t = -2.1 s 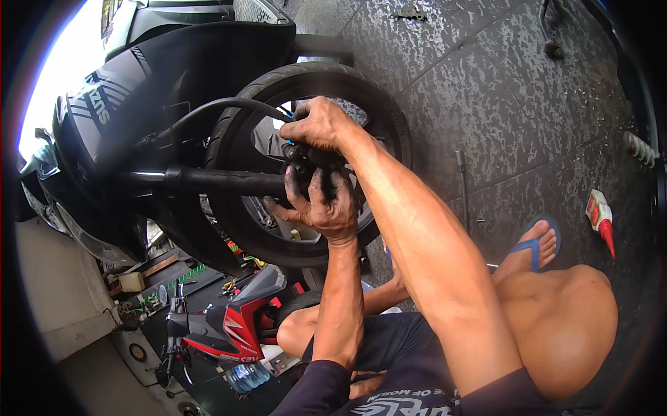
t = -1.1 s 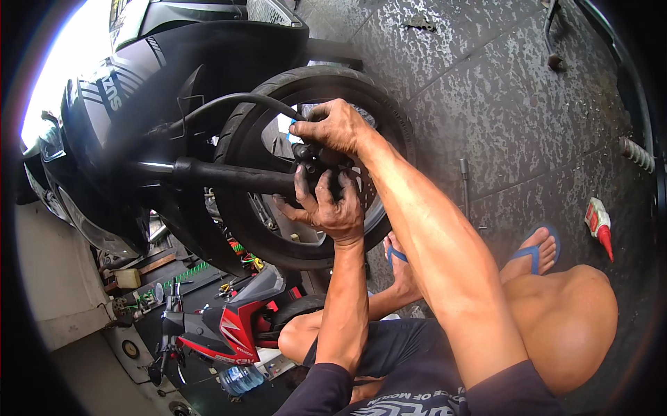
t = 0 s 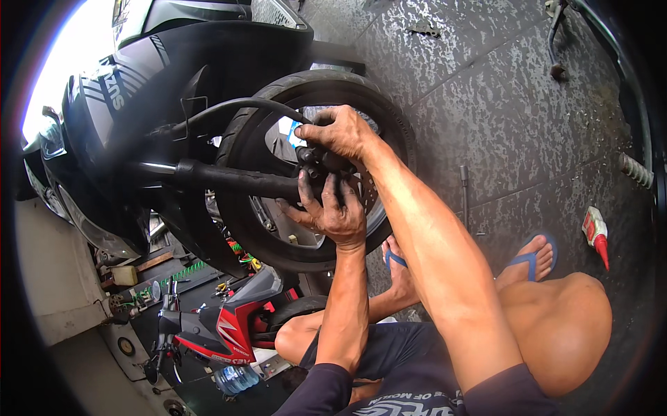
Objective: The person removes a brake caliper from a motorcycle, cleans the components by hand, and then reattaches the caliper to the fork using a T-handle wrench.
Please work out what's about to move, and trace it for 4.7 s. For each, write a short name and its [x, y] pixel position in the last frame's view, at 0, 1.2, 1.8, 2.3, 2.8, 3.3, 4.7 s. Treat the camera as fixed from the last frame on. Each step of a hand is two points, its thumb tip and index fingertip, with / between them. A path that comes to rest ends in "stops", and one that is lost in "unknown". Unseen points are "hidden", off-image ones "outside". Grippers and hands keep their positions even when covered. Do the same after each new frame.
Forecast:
left hand: [344, 180]/[331, 177] [343, 182]/[334, 178] [343, 181]/[335, 178] [344, 179]/[335, 176] [346, 180]/[333, 177] [327, 176]/[312, 178] [325, 177]/[314, 175]

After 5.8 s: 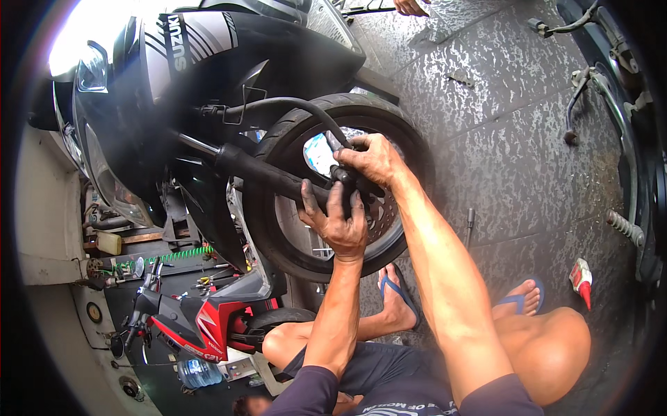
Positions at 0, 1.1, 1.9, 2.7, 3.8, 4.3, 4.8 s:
steel T-handle wrench: [469, 229] [461, 258] [485, 206] [482, 183] [483, 161] [490, 161] [483, 162]
left hand: [349, 196]/[342, 187] [467, 253]/[457, 251] [463, 211]/[478, 226] [476, 207]/[499, 233] [466, 187]/[486, 218] [475, 182]/[500, 202] [470, 179]/[496, 196]
right hand: [337, 155]/[343, 155] [494, 162]/[499, 170] [586, 282]/[585, 251] [512, 310]/[508, 331] [559, 304]/[563, 271] [581, 236]/[578, 250] [581, 236]/[595, 214]

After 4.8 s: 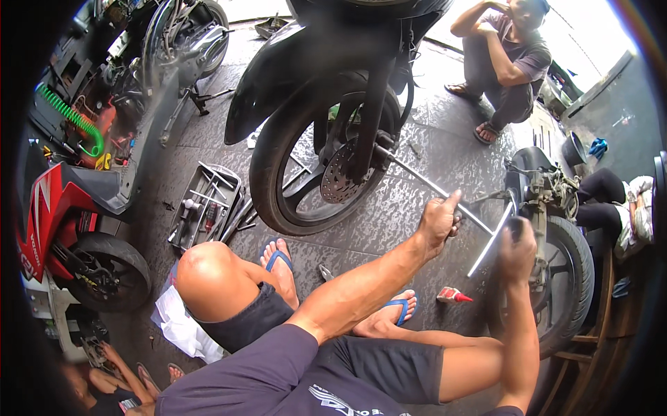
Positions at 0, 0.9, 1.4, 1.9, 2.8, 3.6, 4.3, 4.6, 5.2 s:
steel T-handle wrench: [443, 193] [434, 200] [430, 208] [442, 208] [437, 200] [429, 200] [437, 206] [445, 204] [445, 194]
left hand: [456, 191]/[464, 205] [423, 183]/[436, 198] [452, 209]/[459, 225] [459, 210]/[463, 226] [448, 199]/[458, 212] [398, 173]/[413, 186] [511, 243]/[514, 231] [522, 245]/[525, 234] [518, 254]/[521, 242]
right hand: [506, 226]/[511, 221] [474, 242]/[475, 233] [475, 230]/[461, 242] [477, 280]/[467, 271] [486, 246]/[479, 223] [471, 237]/[473, 227] [446, 251]/[458, 236] [492, 211]/[493, 211] [509, 184]/[505, 203]

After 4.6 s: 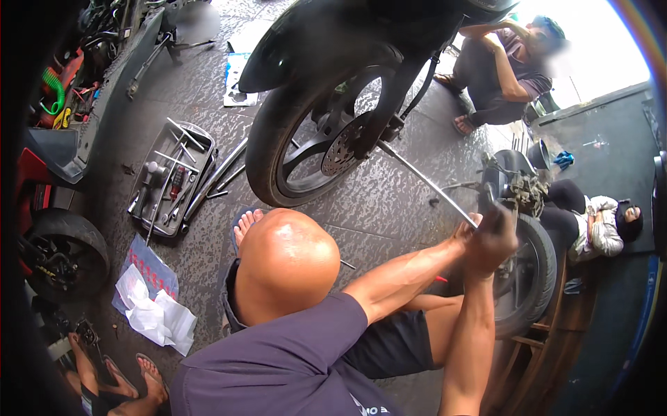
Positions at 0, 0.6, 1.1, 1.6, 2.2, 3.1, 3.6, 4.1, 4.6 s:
steel T-handle wrench: [435, 188] [437, 181] [439, 181] [433, 185] [443, 193] [449, 176] [465, 185] [440, 166] [427, 214]
left hand: [495, 234]/[498, 224] [492, 241]/[495, 231] [484, 258]/[487, 247] [479, 223]/[484, 218] [397, 129]/[409, 152] [489, 233]/[479, 239] [495, 238]/[484, 242] [486, 242]/[477, 240] [337, 262]/[337, 260]
right hand: [491, 205]/[490, 205] [512, 186]/[500, 199] [529, 175]/[513, 186] [506, 186]/[497, 202] [505, 207]/[496, 205] [533, 150]/[530, 165] [542, 148]/[540, 165] [441, 181]/[450, 182] [415, 217]/[413, 222]

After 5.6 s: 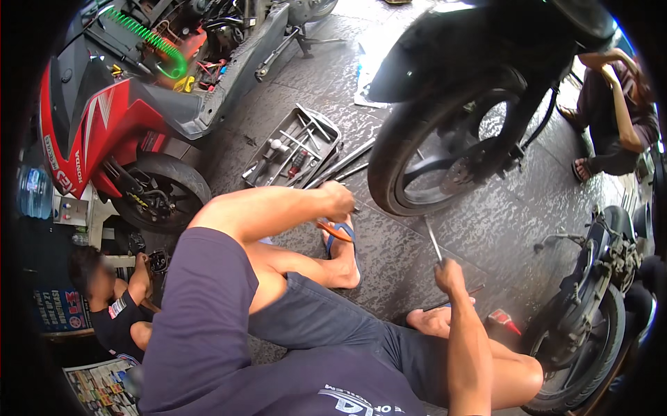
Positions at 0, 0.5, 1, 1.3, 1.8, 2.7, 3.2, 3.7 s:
steel T-handle wrench: [443, 265] [368, 249] [294, 207] [303, 144] stops
orange-handled pliers: [333, 228] [297, 184] [286, 175] stops
motorcycle front wheel with brake disc: [446, 151] [446, 151] [446, 151] [446, 151] [427, 172] [484, 156] stops
left hand: [336, 216]/[335, 213] [287, 165]/[279, 160] [312, 215]/[305, 212] [274, 182]/[268, 184] [393, 171]/[404, 170] [273, 169]/[273, 164] [272, 167]/[272, 168] [316, 185]/[310, 178]
right hand: [434, 264]/[439, 265] [384, 267]/[390, 265] [332, 238]/[332, 227] [383, 245]/[384, 236] [469, 229]/[479, 217] [551, 174]/[568, 169] [390, 277]/[401, 275] [500, 248]/[525, 253]

